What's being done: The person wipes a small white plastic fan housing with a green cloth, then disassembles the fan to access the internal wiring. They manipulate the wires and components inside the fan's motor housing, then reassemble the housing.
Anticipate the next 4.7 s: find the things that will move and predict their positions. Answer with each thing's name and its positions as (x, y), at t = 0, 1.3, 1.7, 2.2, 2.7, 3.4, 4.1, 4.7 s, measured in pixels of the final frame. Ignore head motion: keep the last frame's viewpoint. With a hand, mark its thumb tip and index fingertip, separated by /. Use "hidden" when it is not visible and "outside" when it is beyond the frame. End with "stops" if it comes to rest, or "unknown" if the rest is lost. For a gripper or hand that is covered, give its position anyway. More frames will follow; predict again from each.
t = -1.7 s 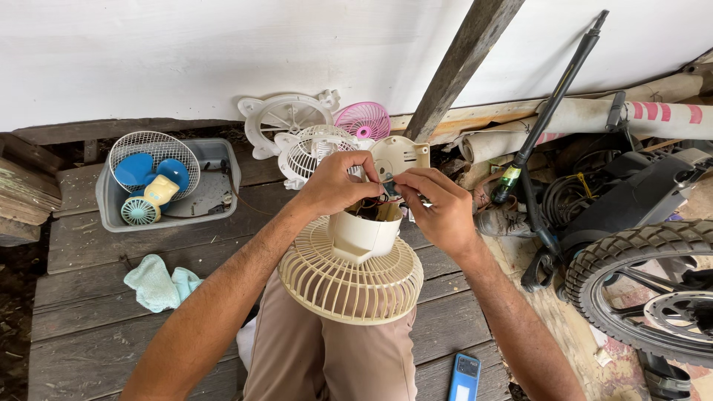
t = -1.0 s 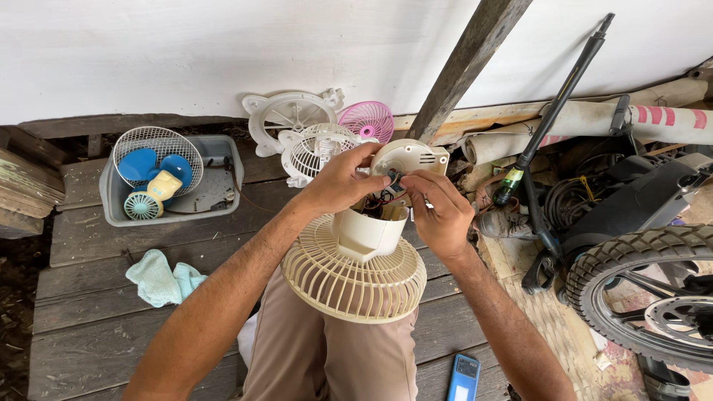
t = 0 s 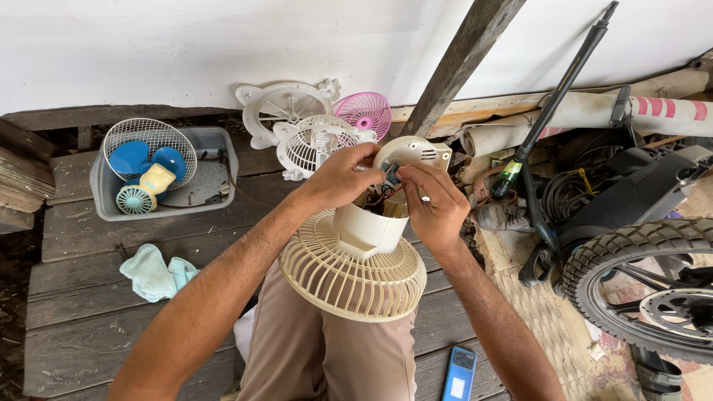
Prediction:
cream vented motor cover: (411, 158) (400, 161) (399, 161) (400, 161) (393, 160) (389, 158) (389, 155) (397, 156)
left hand: (383, 177)/(390, 160) (378, 193)/(381, 167) (382, 191)/(378, 165) (384, 187)/(377, 168) (389, 190)/(383, 167) (392, 188)/(380, 167) stops
right hand: (407, 177)/(405, 168) (396, 177)/(398, 169) (393, 177)/(396, 167) (393, 178)/(397, 165) (402, 183)/(384, 169) (390, 180)/(385, 171) (399, 177)/(383, 165) (406, 179)/(402, 166)

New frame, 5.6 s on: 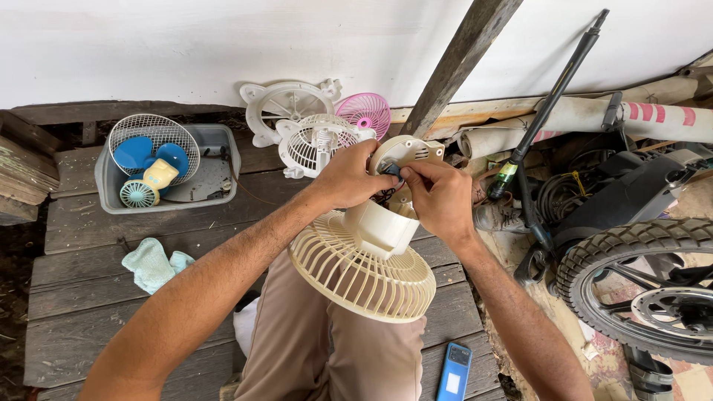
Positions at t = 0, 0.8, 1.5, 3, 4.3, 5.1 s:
cream fan body with grille: (370, 250) (369, 249) (368, 253) (335, 252) (338, 256) (343, 255)
cream vented motor cover: (404, 157) (401, 157) (402, 150) (361, 140) (349, 143) (351, 142)
small blue-gray wired switch: (392, 169) (388, 169) (385, 162) (343, 156) (346, 164) hidden
left hand: (397, 184)/(382, 162) (392, 182)/(379, 165) (389, 176)/(379, 160) (345, 166)/(338, 153) (352, 165)/(342, 160) (355, 168)/(348, 159)
right hand: (404, 172)/(406, 165) (398, 178)/(401, 165) (398, 164)/(398, 156) (354, 160)/(353, 146) (349, 161)/(341, 152) (353, 157)/(350, 156)

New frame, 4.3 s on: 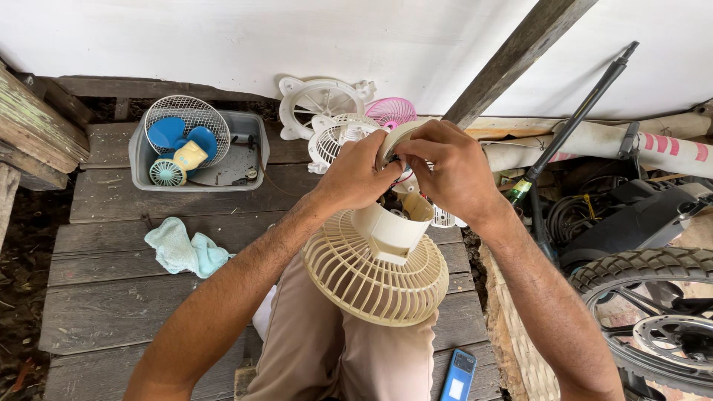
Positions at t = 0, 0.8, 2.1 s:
right hand: (403, 159)/(398, 149) (406, 155)/(402, 154) (438, 157)/(466, 125)

